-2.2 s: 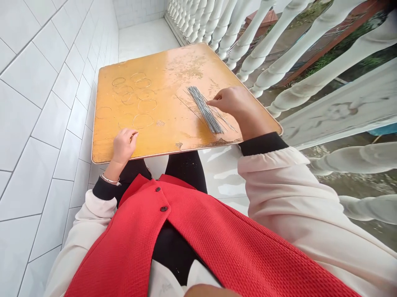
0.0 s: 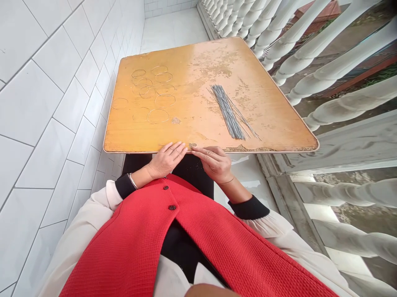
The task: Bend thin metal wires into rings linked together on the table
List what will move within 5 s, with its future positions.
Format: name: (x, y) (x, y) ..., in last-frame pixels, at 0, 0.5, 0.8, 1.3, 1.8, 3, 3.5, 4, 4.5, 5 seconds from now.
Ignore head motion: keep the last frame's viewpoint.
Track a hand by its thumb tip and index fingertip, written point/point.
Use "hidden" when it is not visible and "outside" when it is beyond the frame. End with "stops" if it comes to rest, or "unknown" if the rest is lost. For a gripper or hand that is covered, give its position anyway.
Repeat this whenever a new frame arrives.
thin metal wire: (189, 151) (181, 152) (160, 125) (150, 108) (150, 107) (152, 107) (152, 104) (152, 107) (152, 111) (153, 114)
left hand: (179, 156)/(186, 148) (173, 152)/(178, 149) (142, 130)/(149, 127) (123, 111)/(129, 116) (120, 111)/(125, 117) (120, 119)/(126, 120) (123, 115)/(129, 114) (131, 109)/(135, 110) (136, 107)/(139, 108) (144, 107)/(147, 109)
right hand: (199, 154)/(188, 153) (195, 153)/(180, 155) (178, 126)/(175, 130) (173, 108)/(169, 112) (177, 107)/(174, 111) (177, 105)/(175, 110) (177, 102)/(174, 106) (174, 98)/(173, 104) (169, 98)/(169, 104) (166, 104)/(166, 108)

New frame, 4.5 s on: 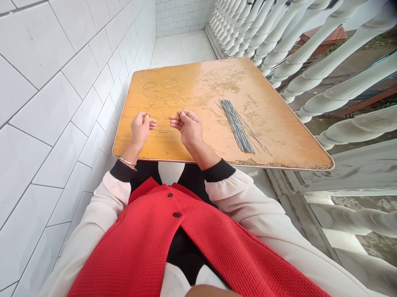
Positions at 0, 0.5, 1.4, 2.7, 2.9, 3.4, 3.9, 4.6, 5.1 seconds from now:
thin metal wire: (163, 120) (165, 123) (163, 132) (167, 131) (165, 131) (165, 132) (166, 133) stops
left hand: (146, 115)/(150, 117) (154, 116)/(157, 118) (149, 126)/(154, 126) (161, 131)/(162, 133) (156, 126)/(156, 129) (158, 123)/(160, 126) (158, 120)/(163, 125) (155, 119)/(158, 124) (158, 123)/(162, 126)
right hand: (180, 109)/(179, 115) (176, 114)/(176, 118) (175, 129)/(174, 127) (178, 134)/(172, 130) (174, 129)/(173, 126) (171, 117)/(169, 128) (178, 113)/(172, 119) (182, 132)/(176, 130) (175, 134)/(173, 137)

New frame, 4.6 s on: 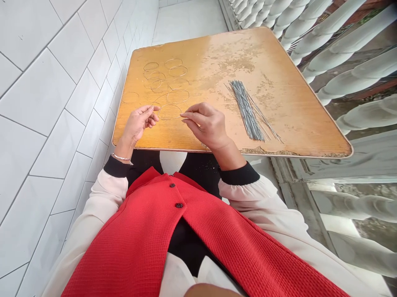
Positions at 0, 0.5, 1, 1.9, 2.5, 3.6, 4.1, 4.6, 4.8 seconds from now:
thin metal wire: (170, 119) (171, 119) (175, 101) (170, 110) (171, 108) (172, 122) (171, 126) (169, 126) (167, 125)
left hand: (156, 104)/(159, 111) (159, 109)/(163, 113) (165, 114)/(168, 116) (164, 119)/(162, 113) (167, 104)/(169, 108) (168, 123)/(174, 118) (169, 123)/(166, 124) (167, 122)/(165, 125) (166, 121)/(164, 124)
right hand: (185, 119)/(178, 117) (177, 121)/(175, 124) (172, 120)/(173, 124) (180, 128)/(171, 134) (180, 106)/(173, 103) (174, 122)/(168, 124) (175, 125)/(171, 130) (172, 127)/(167, 131) (171, 128)/(166, 125)

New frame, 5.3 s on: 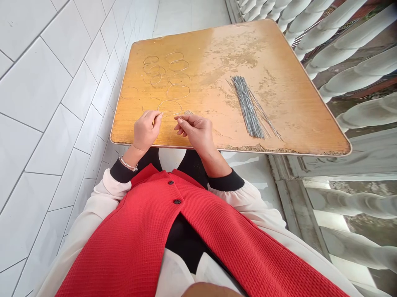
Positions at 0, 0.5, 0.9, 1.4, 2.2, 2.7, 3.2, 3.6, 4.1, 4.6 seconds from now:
thin metal wire: (168, 118) (169, 116) (169, 119) (171, 109) (170, 123) stops
left hand: (161, 113)/(161, 120) (162, 116)/(165, 119) (165, 116)/(166, 121) (164, 105)/(165, 115) (168, 123)/(169, 132) (165, 122)/(165, 126) (169, 119)/(163, 124) (170, 117)/(166, 122) (170, 118)/(167, 116) (165, 111)/(168, 117)

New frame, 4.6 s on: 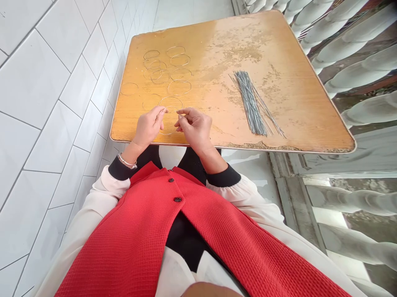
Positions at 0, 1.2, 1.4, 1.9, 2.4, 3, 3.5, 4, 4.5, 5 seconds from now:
thin metal wire: (171, 123) (170, 125) (170, 125) (171, 113) (169, 108) stops
left hand: (165, 108)/(168, 114) (164, 111)/(168, 113) (165, 111)/(168, 115) (165, 115)/(167, 115) (156, 106)/(160, 106) (162, 107)/(166, 110) (162, 104)/(165, 108) (159, 101)/(164, 105) stops
right hand: (178, 115)/(175, 115) (174, 116)/(173, 119) (174, 117)/(174, 121) (176, 112)/(181, 115) (170, 120)/(177, 120) (174, 108)/(171, 106) (179, 105)/(179, 106) (183, 101)/(183, 107) (186, 100)/(183, 106) (175, 112)/(175, 114)

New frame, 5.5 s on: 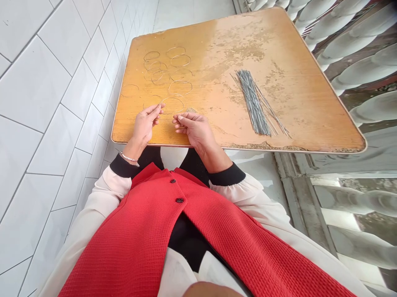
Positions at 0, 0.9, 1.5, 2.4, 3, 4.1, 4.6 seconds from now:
thin metal wire: (172, 107) (142, 118) (148, 116) (150, 115) (150, 115) (150, 120) (151, 121)
left hand: (160, 106)/(165, 106) (139, 115)/(137, 111) (151, 122)/(149, 109) (155, 120)/(151, 126) (152, 125)/(150, 124) (146, 124)/(148, 126) (149, 128)/(153, 131)
right hand: (173, 116)/(174, 118) (171, 125)/(168, 128) (162, 129)/(154, 120) (157, 116)/(155, 123) (157, 119)/(155, 124) (160, 125)/(157, 128) (159, 124)/(157, 130)

